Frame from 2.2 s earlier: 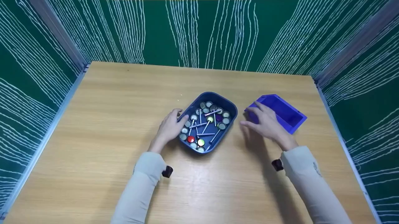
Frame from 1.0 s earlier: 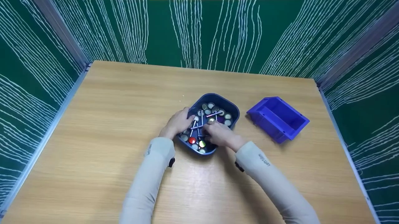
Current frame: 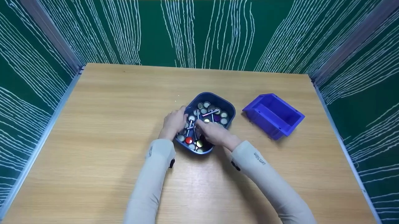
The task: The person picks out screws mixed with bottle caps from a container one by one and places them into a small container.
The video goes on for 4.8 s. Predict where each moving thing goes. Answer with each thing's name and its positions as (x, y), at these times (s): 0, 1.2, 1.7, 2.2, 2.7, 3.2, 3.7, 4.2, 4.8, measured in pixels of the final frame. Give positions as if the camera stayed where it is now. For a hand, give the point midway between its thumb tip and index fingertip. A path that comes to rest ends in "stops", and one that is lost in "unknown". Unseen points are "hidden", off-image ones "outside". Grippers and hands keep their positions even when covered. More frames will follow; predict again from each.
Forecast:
silver screw: hidden (231, 101) (258, 94) (265, 104) hidden hidden hidden hidden hidden
right hand: (207, 128) (240, 102) (268, 95) (278, 106) (277, 108) (265, 101) (245, 97) (214, 115) (205, 129)

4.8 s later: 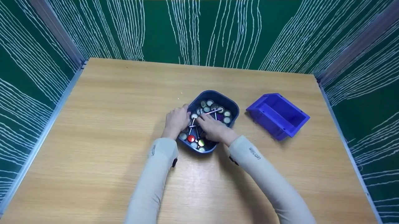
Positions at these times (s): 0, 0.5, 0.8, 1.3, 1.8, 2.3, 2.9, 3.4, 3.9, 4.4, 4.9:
silver screw: (195, 126) (196, 129) (196, 130) (197, 125) (204, 115) (210, 104) (235, 92) (258, 89) (268, 93) (271, 104) hidden
right hand: (208, 127) (209, 128) (208, 127) (211, 125) (212, 117) (218, 106) (242, 96) (265, 92) (277, 96) (279, 107) (277, 106)

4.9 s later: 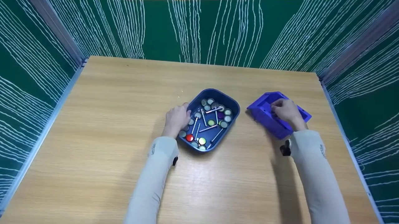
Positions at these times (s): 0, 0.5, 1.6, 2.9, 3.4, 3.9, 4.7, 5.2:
silver screw: (208, 128) (208, 128) (208, 128) (207, 131) (207, 129) (205, 122) (212, 109) (225, 100)
right hand: (279, 105) (275, 97) (227, 111) (219, 131) (220, 129) (218, 123) (223, 110) (236, 104)

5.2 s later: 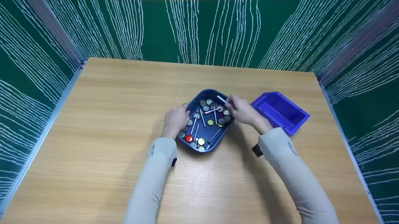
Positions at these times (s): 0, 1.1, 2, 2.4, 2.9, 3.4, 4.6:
silver screw: (223, 100) (270, 94) hidden hidden hidden (280, 113) (280, 113)
right hand: (234, 104) (279, 97) (285, 109) (280, 100) (262, 97) (234, 111) (219, 135)

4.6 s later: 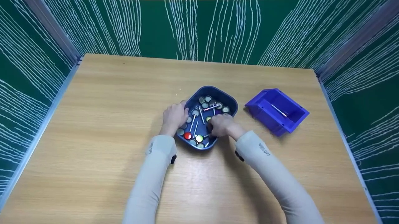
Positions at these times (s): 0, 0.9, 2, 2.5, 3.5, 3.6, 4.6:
silver screw: (209, 134) (203, 121) (216, 103) (236, 95) (274, 94) (276, 96) hidden
right hand: (219, 133) (212, 120) (226, 107) (246, 99) (283, 96) (285, 99) (283, 104)

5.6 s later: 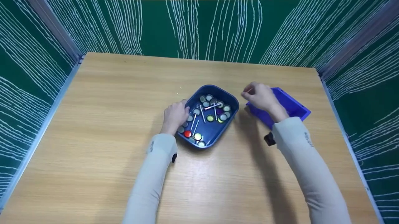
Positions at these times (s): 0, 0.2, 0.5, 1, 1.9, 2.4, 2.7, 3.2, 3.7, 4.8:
silver screw: (213, 106) (213, 106) (213, 106) (213, 106) (208, 115) (209, 111) (209, 108) (210, 103) (226, 95) (274, 89)
right hand: (251, 92) (238, 97) (227, 106) (222, 111) (221, 117) (221, 113) (220, 111) (219, 106) (234, 97) (282, 90)

